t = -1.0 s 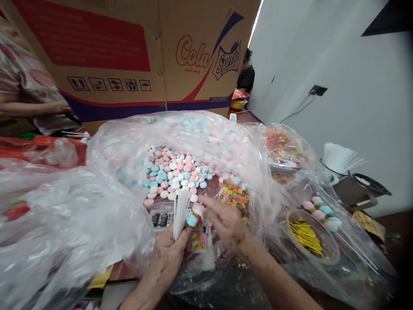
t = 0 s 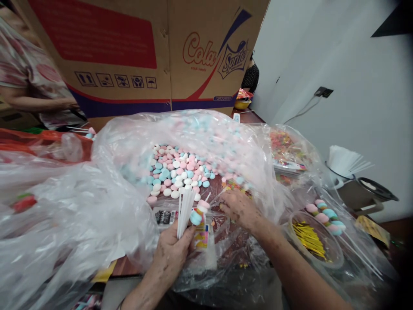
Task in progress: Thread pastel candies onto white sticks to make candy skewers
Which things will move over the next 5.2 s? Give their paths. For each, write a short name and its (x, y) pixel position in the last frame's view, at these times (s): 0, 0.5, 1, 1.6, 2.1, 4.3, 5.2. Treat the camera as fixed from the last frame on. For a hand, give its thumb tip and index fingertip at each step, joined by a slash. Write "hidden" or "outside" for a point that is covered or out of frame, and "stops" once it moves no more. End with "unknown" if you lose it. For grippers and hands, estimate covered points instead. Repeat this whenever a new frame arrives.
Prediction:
bundle of white sticks: (185, 213) (191, 215) (192, 215) (190, 214) hidden (174, 211) (175, 211)
pink and white marshmallow candy: (203, 207) (209, 210) (207, 208) (205, 209) hidden (194, 202) (195, 202)
yellow gummy ring: hidden (220, 193) (216, 196) (207, 203) hidden (196, 195) (197, 195)
blue and white marshmallow candy: hidden hidden hidden hidden hidden (218, 183) (215, 191)
right hand: (223, 206)/(223, 210) (220, 194)/(217, 188) (219, 197)/(211, 193) (215, 206)/(204, 200) (215, 184)/(212, 187) (217, 187)/(212, 181) (215, 192)/(212, 190)

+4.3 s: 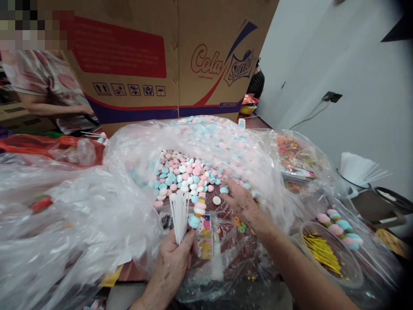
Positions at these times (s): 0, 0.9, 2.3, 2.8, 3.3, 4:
bundle of white sticks: (180, 217) (181, 217) (195, 218) (191, 219) stops
white skewer stick with candies: (195, 221) (196, 221) (204, 224) stops
pink and white marshmallow candy: (200, 208) (201, 208) (211, 213) stops
yellow gummy ring: (202, 201) (203, 201) (214, 207) stops
blue and white marshmallow candy: (224, 189) (220, 198) (219, 196) (217, 199) stops
left hand: (199, 227)/(194, 247) (201, 227)/(195, 247) (204, 234)/(201, 246) (202, 232)/(202, 241) (202, 232)/(202, 238) (204, 233)/(203, 237)
right hand: (223, 193)/(218, 186) (221, 198)/(218, 196) (220, 195)/(216, 190) (219, 201)/(211, 194) stops

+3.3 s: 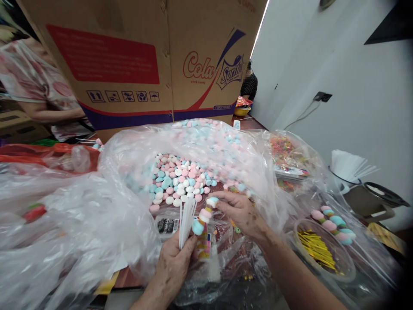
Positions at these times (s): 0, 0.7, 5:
right hand: (214, 204)/(208, 197) (215, 203)/(208, 195) (217, 165)/(219, 163)

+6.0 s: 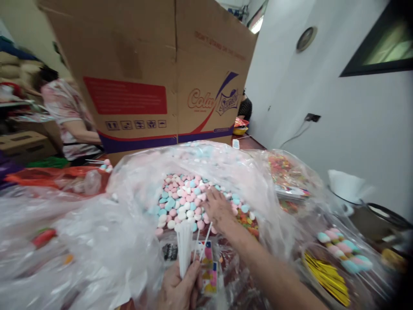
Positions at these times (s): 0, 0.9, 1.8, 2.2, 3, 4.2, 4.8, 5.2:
white skewer stick: (206, 239) (205, 243) (207, 246) stops
blue and pink marshmallow candy: hidden hidden hidden hidden hidden hidden (231, 223) (224, 236)
left hand: (201, 256)/(200, 274) (200, 257)/(199, 277) (206, 257)/(201, 279) (207, 259)/(201, 279) (206, 258)/(202, 280) (206, 258)/(201, 284) stops

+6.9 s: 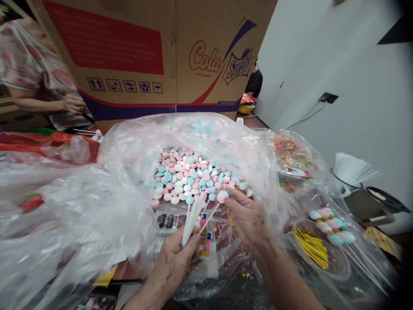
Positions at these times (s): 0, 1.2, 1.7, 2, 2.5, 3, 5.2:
blue and pink marshmallow candy: (223, 196) (205, 215) (201, 221) stops
yellow gummy ring: hidden hidden hidden hidden hidden (219, 200) (207, 214)
left hand: (199, 233)/(202, 238) (199, 234)/(197, 230) (201, 232)/(199, 229) (199, 232)/(199, 232) (199, 233)/(200, 230) (198, 234)/(203, 228) (199, 232)/(201, 226)
right hand: (222, 198)/(221, 188) (209, 222)/(197, 208) (241, 196)/(235, 197) (239, 196)/(234, 199) (233, 201)/(228, 202) (219, 203)/(216, 197) (220, 194)/(215, 192)

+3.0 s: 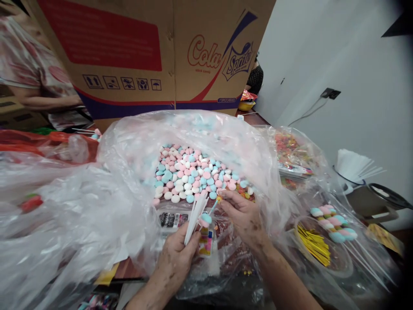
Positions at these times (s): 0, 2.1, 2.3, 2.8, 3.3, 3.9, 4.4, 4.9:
bundle of white sticks: (195, 218) (190, 219) (190, 219) (191, 218) (194, 218) (195, 218) (191, 217) (186, 217)
yellow gummy ring: (219, 199) (207, 213) (208, 213) (208, 211) (209, 212) (208, 212) (207, 213) (205, 214)
pink marshmallow candy: hidden (218, 191) (218, 192) (222, 192) (221, 196) (214, 200) (207, 204) (208, 207)
right hand: (220, 202)/(216, 196) (221, 193)/(215, 191) (223, 196)/(216, 194) (221, 193)/(221, 192) (221, 195)/(223, 192) (216, 201)/(209, 195) (215, 210)/(204, 198) (230, 196)/(221, 189)

